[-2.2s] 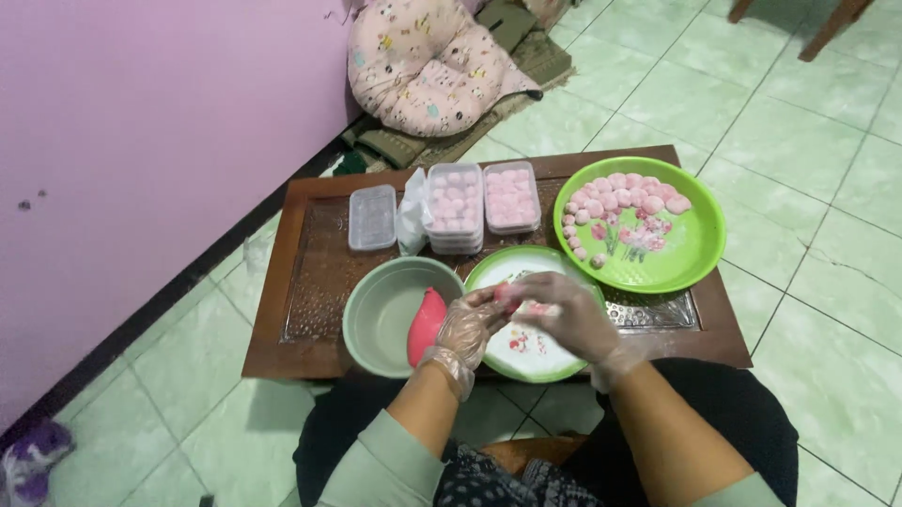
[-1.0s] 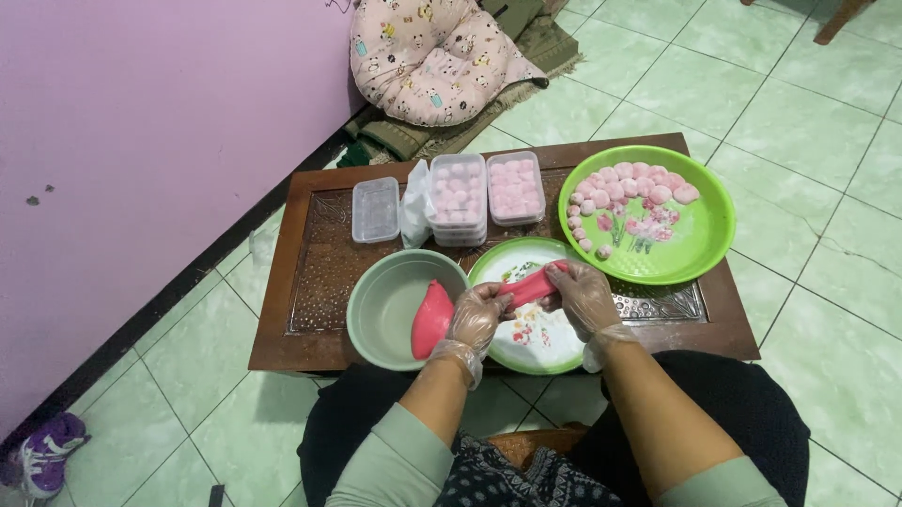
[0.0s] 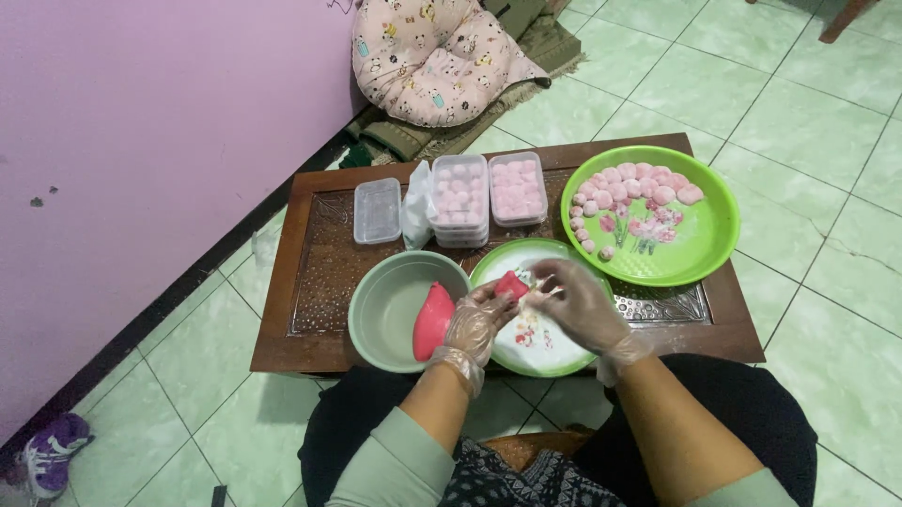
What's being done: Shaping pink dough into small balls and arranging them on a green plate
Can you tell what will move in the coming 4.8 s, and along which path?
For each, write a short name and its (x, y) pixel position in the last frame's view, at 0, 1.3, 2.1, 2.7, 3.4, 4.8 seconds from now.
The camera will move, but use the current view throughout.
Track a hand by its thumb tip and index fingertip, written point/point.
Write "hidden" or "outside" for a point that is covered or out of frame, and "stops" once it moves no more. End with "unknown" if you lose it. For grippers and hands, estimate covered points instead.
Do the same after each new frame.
small piece of pink dough: (510, 286) (525, 290) (537, 284) (514, 288) (519, 291) (538, 294)
left hand: (512, 295)/(507, 281) (524, 299)/(519, 292) (508, 292)/(507, 292) (526, 295)/(520, 289) (523, 294)/(516, 292) (529, 302)/(528, 299)
right hand: (524, 300)/(533, 268) (511, 295)/(513, 281) (564, 258)/(555, 274) (508, 319)/(520, 298) (517, 291)/(511, 278) (536, 276)/(551, 270)

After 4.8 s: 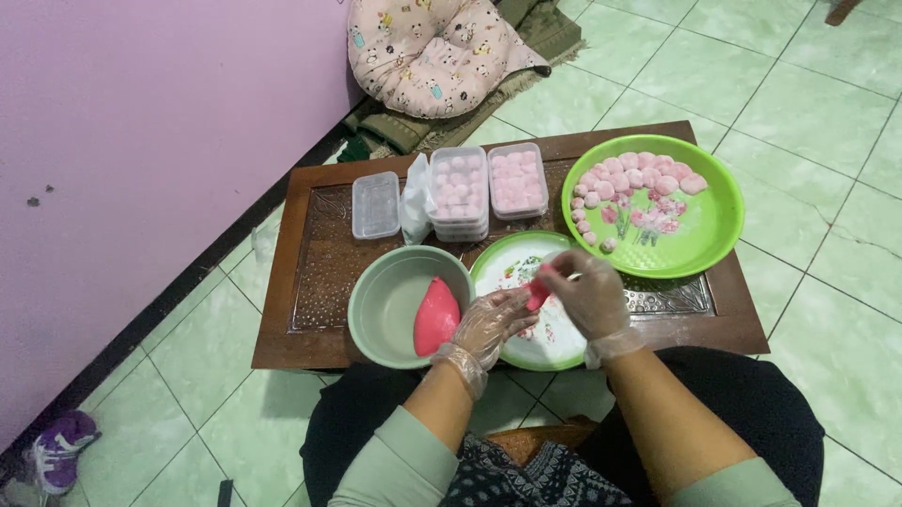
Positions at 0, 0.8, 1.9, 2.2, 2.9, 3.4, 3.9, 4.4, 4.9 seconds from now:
small piece of pink dough: (538, 289) (529, 280) (532, 281) (538, 276) (534, 279) (516, 277) (520, 282) (522, 287) (530, 287)
left hand: (529, 297)/(528, 294) (526, 296)/(517, 270) (520, 292)/(515, 287) (520, 289)/(513, 288) (535, 297)/(532, 294) (516, 290)/(509, 269) (520, 283)/(513, 274) (527, 290)/(518, 284) (515, 289)/(516, 288)
right hand: (536, 271)/(551, 264) (524, 286)/(525, 278) (541, 269)/(543, 260) (556, 260)/(558, 254) (529, 273)/(548, 284) (538, 274)/(539, 253) (541, 267)/(518, 276) (522, 293)/(517, 277) (546, 272)/(538, 266)

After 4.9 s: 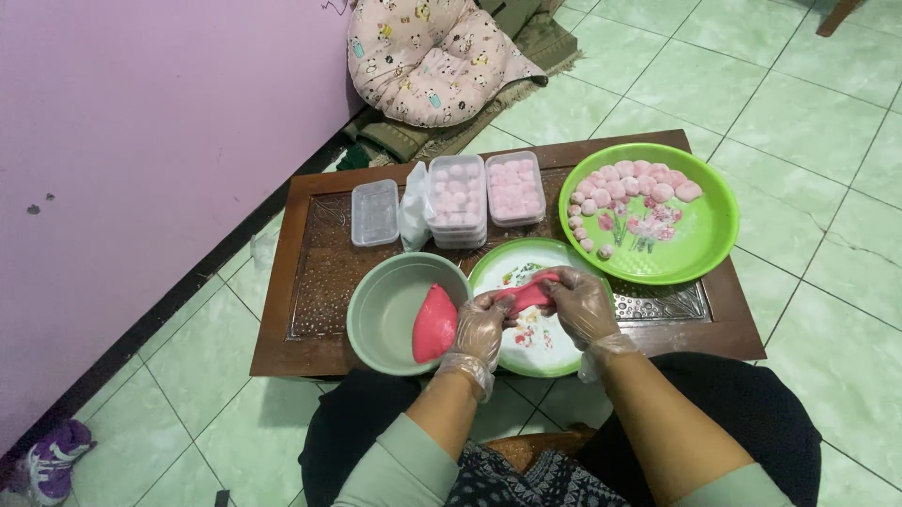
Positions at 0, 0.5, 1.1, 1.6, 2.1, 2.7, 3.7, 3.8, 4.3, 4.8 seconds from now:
left hand: (513, 296)/(515, 296) (502, 293)/(509, 295) (533, 305)/(532, 303) (521, 300)/(513, 281) (520, 303)/(514, 290) (512, 296)/(509, 295) (530, 299)/(528, 296) (530, 302)/(525, 293) (526, 304)/(509, 282) (519, 301)/(513, 288)
right hand: (544, 280)/(537, 274) (556, 268)/(558, 266) (513, 315)/(519, 293) (526, 289)/(529, 283) (521, 301)/(517, 276) (553, 269)/(552, 269) (524, 289)/(540, 290) (514, 312)/(520, 304) (519, 289)/(521, 290) (514, 315)/(513, 275)

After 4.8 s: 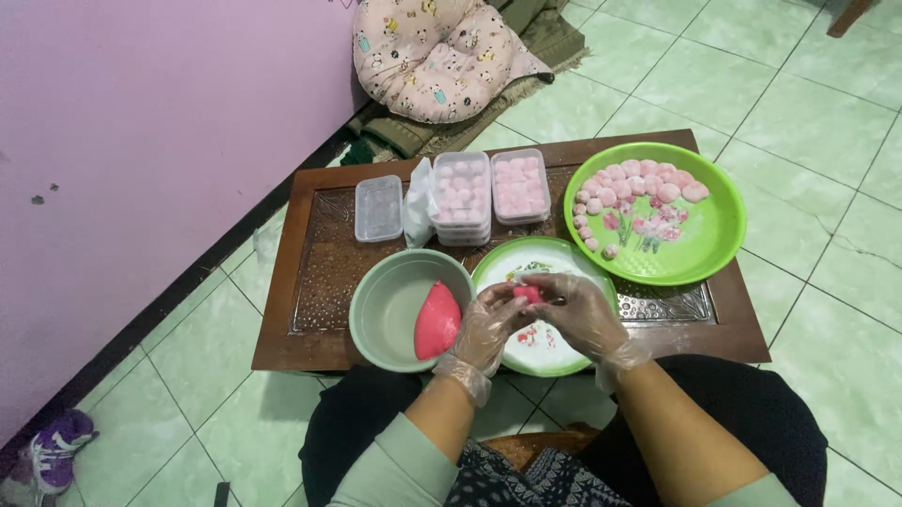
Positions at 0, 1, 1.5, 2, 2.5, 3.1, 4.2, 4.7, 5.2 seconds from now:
small piece of pink dough: (527, 293) (537, 285) (543, 288) (518, 290) (531, 289) (528, 297) (545, 284) (519, 287) (537, 289)
right hand: (520, 314)/(520, 274) (556, 274)/(558, 268) (561, 272)/(567, 265) (512, 311)/(521, 300) (529, 301)/(529, 285) (523, 311)/(525, 288) (568, 266)/(573, 258) (520, 302)/(527, 282) (532, 292)/(533, 284)

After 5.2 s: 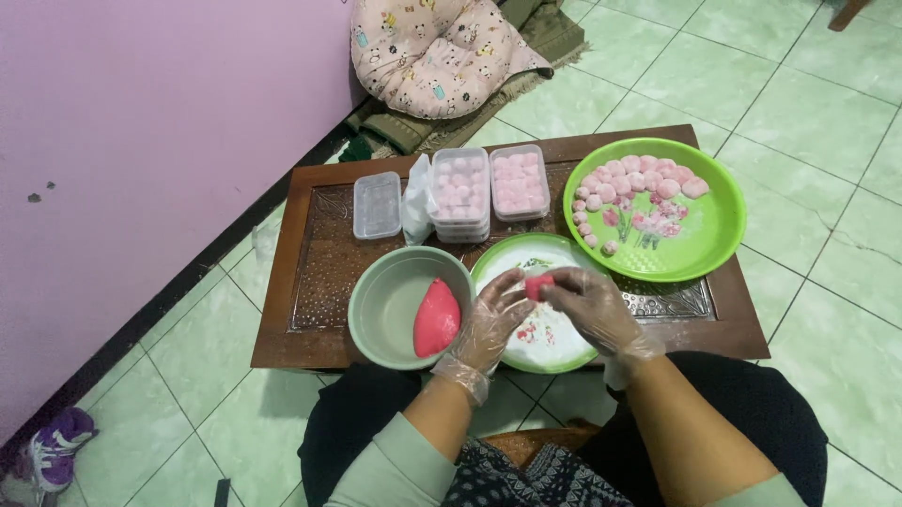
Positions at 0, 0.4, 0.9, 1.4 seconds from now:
left hand: (534, 308)/(517, 270) (526, 295)/(525, 284) (528, 299)/(523, 290) (525, 295)/(521, 291)
right hand: (533, 289)/(533, 282) (519, 301)/(521, 272) (521, 296)/(526, 287) (560, 264)/(556, 269)

